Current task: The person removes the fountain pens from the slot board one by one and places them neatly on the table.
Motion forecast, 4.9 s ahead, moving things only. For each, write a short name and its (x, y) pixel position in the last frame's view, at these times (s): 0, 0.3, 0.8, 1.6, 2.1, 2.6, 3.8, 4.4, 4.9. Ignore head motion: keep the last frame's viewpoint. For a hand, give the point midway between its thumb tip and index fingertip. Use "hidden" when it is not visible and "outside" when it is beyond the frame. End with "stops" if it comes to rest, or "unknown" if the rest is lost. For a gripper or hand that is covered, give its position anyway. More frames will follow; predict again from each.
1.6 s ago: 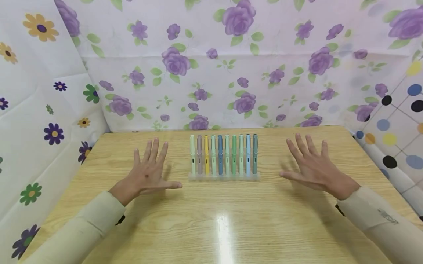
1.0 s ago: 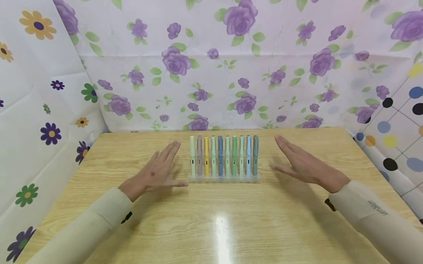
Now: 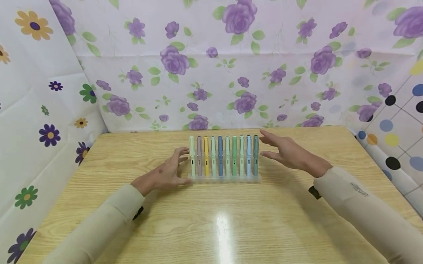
dark teal fountain pen: (256, 155) (256, 155) (256, 156) (267, 153) (272, 158) (275, 160) (277, 166) stops
right hand: (257, 141) (253, 141) (253, 142) (263, 136) (267, 140) (270, 144) (270, 153) stops

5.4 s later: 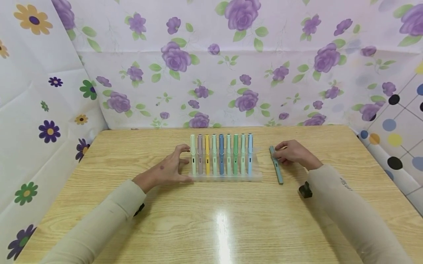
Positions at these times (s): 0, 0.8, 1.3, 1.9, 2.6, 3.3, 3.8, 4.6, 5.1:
light blue fountain pen: (251, 154) (251, 154) (251, 154) (251, 154) (251, 155) (259, 149) (273, 148) (285, 159) (285, 165)
right hand: (269, 152) (268, 155) (269, 144) (254, 136) (247, 139) (257, 130) (267, 129) (276, 138) (276, 144)

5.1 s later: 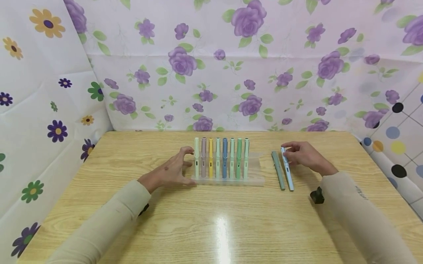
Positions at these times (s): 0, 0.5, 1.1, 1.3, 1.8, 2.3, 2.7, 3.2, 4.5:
right hand: (278, 149) (277, 153) (276, 152) (275, 152) (277, 150) (272, 144) (263, 141) (251, 140) (251, 137)

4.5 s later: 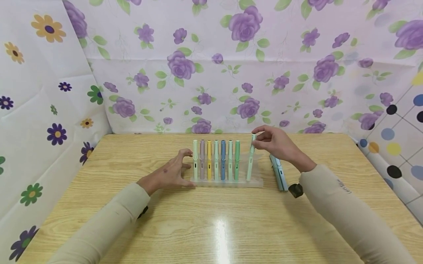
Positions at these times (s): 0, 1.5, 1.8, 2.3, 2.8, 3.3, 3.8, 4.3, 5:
pale mint fountain pen: (251, 158) (284, 157) (289, 158) (291, 164) (291, 172) (289, 172) stops
right hand: (249, 138) (275, 135) (280, 136) (282, 145) (282, 154) (280, 155) (278, 155) (277, 154) (267, 143)

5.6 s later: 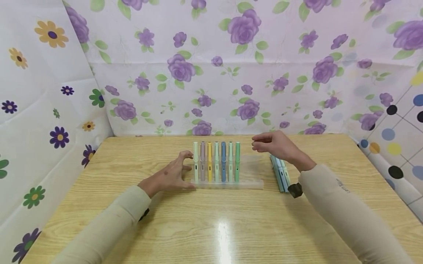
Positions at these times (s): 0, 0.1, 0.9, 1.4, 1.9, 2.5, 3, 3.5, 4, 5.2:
green fountain pen: (238, 162) (238, 162) (238, 162) (238, 162) (244, 158) (261, 158) (270, 156) (281, 157) (292, 163) (292, 173)
right hand: (250, 141) (248, 141) (234, 144) (235, 145) (242, 139) (255, 137) (265, 136) (275, 137) (283, 141) (283, 156)

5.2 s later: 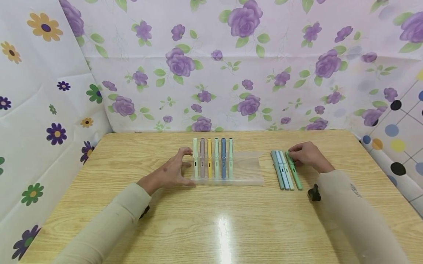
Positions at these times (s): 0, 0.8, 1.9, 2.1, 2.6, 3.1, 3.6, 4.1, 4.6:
pale mint fountain pen: (231, 158) (231, 158) (231, 158) (231, 158) (231, 158) (231, 158) (231, 158) (235, 155) (253, 156)
right hand: (283, 152) (284, 150) (262, 135) (257, 135) (243, 138) (233, 140) (227, 143) (234, 137) (249, 137)

